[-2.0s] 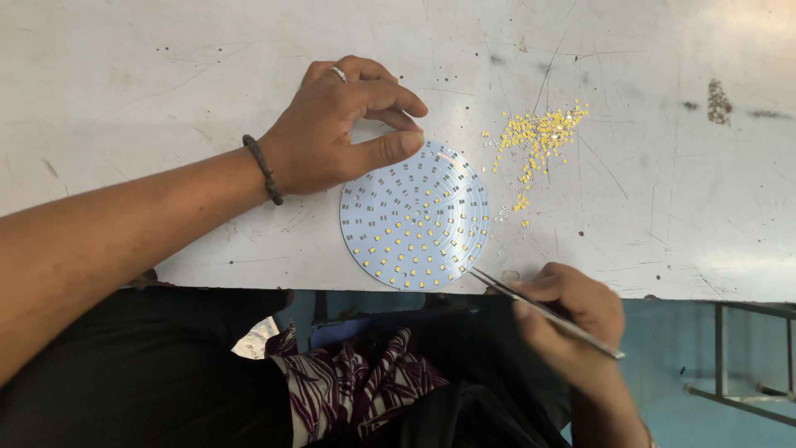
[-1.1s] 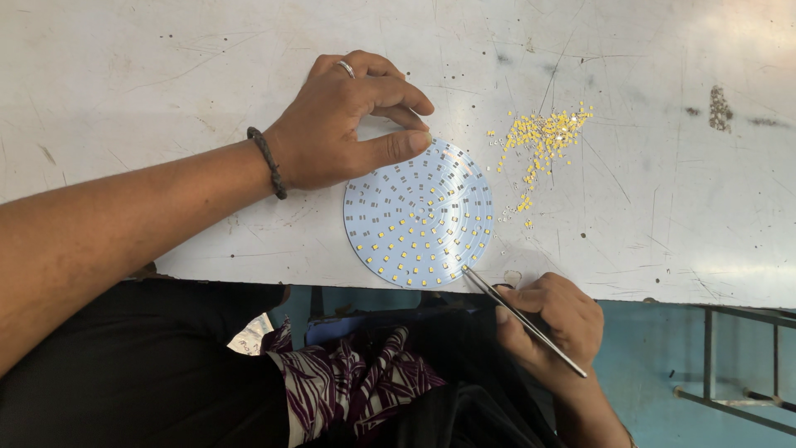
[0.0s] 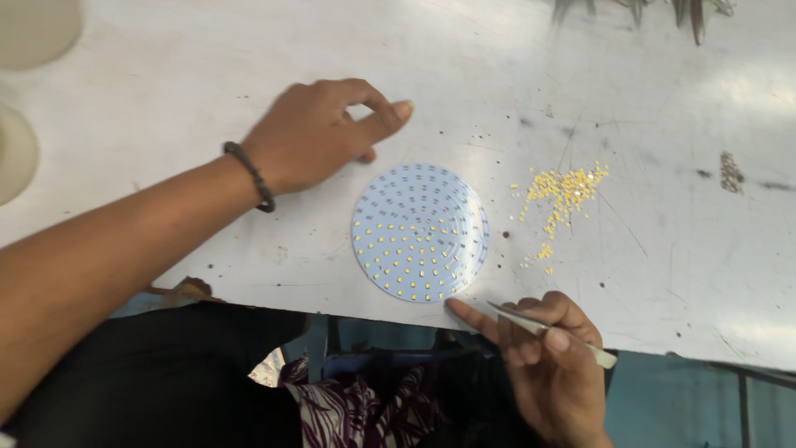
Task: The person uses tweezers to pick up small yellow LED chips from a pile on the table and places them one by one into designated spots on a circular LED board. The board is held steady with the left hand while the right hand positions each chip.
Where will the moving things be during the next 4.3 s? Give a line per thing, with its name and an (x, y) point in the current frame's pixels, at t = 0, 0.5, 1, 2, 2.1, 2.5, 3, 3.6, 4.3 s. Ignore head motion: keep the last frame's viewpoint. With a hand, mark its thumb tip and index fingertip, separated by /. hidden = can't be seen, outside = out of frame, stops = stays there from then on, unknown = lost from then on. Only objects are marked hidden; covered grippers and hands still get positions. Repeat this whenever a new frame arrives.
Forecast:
metal tweezers: (552, 333) (583, 335) (601, 308) (577, 309) (576, 310) (490, 322) (474, 322) (513, 302) (568, 274)
left hand: (407, 115)/(383, 121) (410, 141)/(405, 131) (400, 170)/(406, 149) (395, 173)/(402, 152) (398, 173)/(405, 151) (409, 172)/(405, 154) (406, 176)/(403, 156) stops
right hand: (553, 333)/(534, 330) (558, 314)/(563, 311) (581, 287)/(588, 284) (553, 289)/(564, 288) (554, 292)/(563, 286) (468, 309)/(478, 304) (451, 302)/(465, 298) (486, 297)/(494, 282) (542, 259)/(543, 251)

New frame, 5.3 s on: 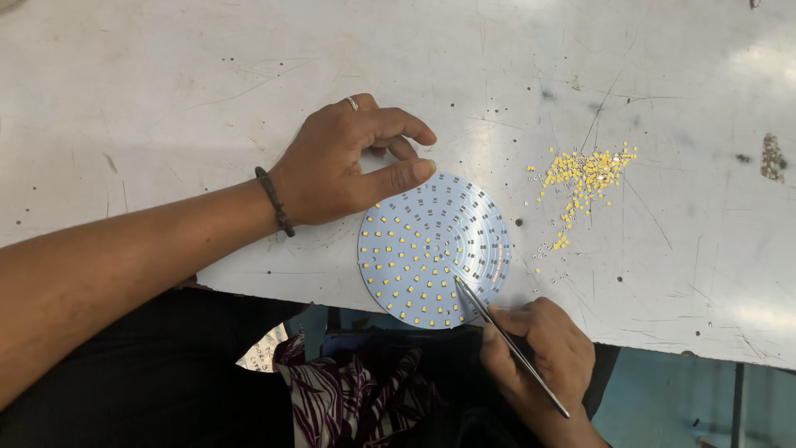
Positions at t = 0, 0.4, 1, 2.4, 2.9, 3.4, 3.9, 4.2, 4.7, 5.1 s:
metal tweezers: (512, 347) (510, 347) (595, 330) (517, 349) (617, 311) (610, 316) (591, 298) stops
left hand: (433, 178)/(426, 146) (429, 178)/(425, 147) (425, 175)/(426, 142) (425, 178)/(420, 146) (420, 173)/(422, 141) (419, 173)/(422, 143) (419, 176)/(422, 144) stops
right hand: (489, 322)/(501, 315) (489, 329)/(502, 318) (572, 307)/(585, 305) (491, 326)/(504, 320) (600, 280)/(605, 275) (581, 291)/(589, 282) (566, 279)/(573, 269) stops

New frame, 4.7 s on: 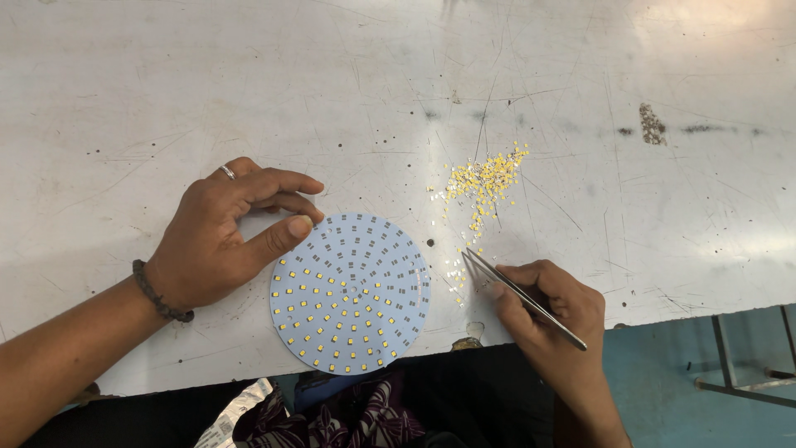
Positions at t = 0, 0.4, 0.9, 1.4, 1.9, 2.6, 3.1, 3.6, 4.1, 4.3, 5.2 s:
metal tweezers: (526, 300) (521, 301) (466, 385) (461, 387) (533, 331) (527, 331) (470, 395) (473, 388) (516, 347) (484, 368) (523, 326)
right hand: (497, 282)/(507, 272) (495, 285)/(503, 273) (437, 363)/(450, 354) (430, 365)/(445, 357) (504, 315)/(516, 307) (499, 317)/(509, 310) (445, 370)/(458, 370) (449, 365)/(462, 360) (487, 328)/(502, 323) (459, 351)/(469, 346) (495, 309)/(507, 302)

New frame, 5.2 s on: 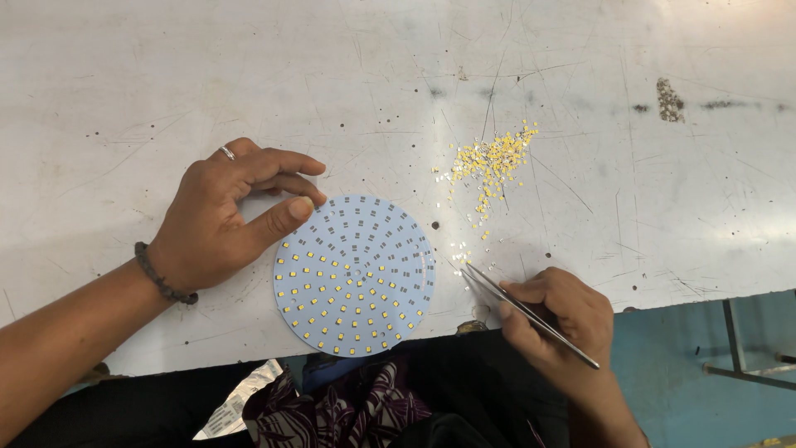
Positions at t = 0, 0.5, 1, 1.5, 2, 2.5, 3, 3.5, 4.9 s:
metal tweezers: (531, 316) (523, 313) (503, 330) (547, 303) (540, 306) (540, 305) (640, 265) (516, 335) (552, 294)
left hand: (312, 214)/(318, 176) (313, 215)/(318, 176) (315, 215)/(318, 178) (316, 214)/(320, 175) (316, 214)/(320, 175) (317, 215)/(321, 176) (319, 211)/(325, 169) (333, 209)/(328, 173) (324, 213)/(328, 175)
right hand: (502, 300)/(514, 292) (493, 300)/(505, 290) (470, 326)/(481, 315) (518, 291)/(526, 279) (511, 299)/(519, 284) (512, 297)/(519, 283) (668, 265)/(654, 283) (486, 326)/(490, 314) (523, 283)/(536, 274)

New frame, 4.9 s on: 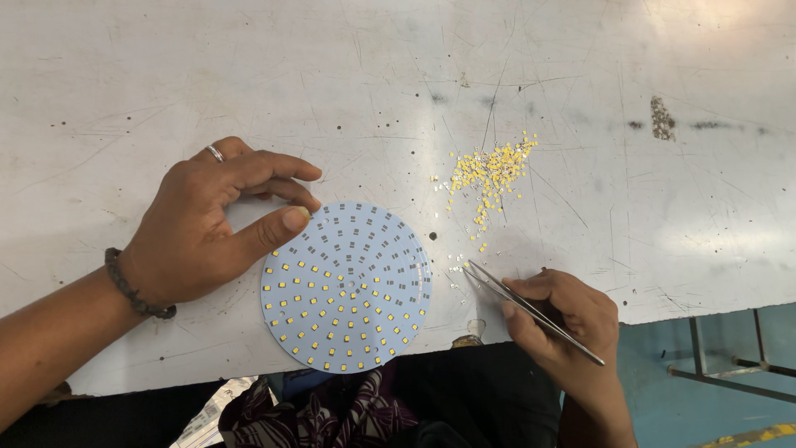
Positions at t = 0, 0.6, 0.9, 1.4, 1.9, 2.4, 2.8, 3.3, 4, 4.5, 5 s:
metal tweezers: (535, 312) (537, 313) (535, 314) (478, 335) (537, 311) (538, 311) (537, 304) (537, 311) (493, 347) (470, 353) (463, 364)
round pale blue LED board: (347, 287) (345, 289) (346, 287) (342, 290) (344, 288) (340, 292) (343, 290) (343, 288) (334, 291) (325, 297) (324, 297)
left hand: (307, 226)/(311, 183) (306, 227)/(311, 185) (311, 225)/(316, 182) (315, 227)/(312, 181) (315, 217)/(314, 177) (313, 223)/(320, 181) (313, 230)/(323, 185) (314, 227)/(321, 184) (318, 225)/(321, 179) (321, 233)/(322, 184) (321, 232)/(324, 182)
right hand: (507, 300)/(519, 291) (510, 299)/(521, 293) (508, 300)/(516, 292) (445, 334)/(454, 317) (505, 304)/(507, 292) (513, 300)/(519, 286) (508, 294)/(515, 280) (506, 304)/(517, 287) (460, 339)/(469, 323) (435, 348)/(445, 333) (428, 356)/(438, 336)

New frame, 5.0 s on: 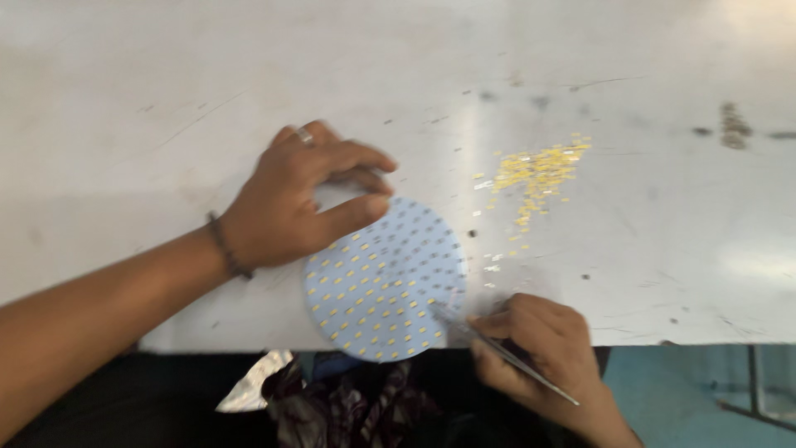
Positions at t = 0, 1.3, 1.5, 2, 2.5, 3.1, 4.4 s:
metal tweezers: (510, 357) (592, 319) (619, 292) (556, 341) (519, 325) (621, 297) (510, 370)
right hand: (475, 347)/(486, 328) (561, 304)/(565, 295) (658, 303)/(646, 316) (521, 332)/(529, 323) (485, 322)/(489, 301) (585, 287)/(587, 274) (477, 339)/(487, 342)

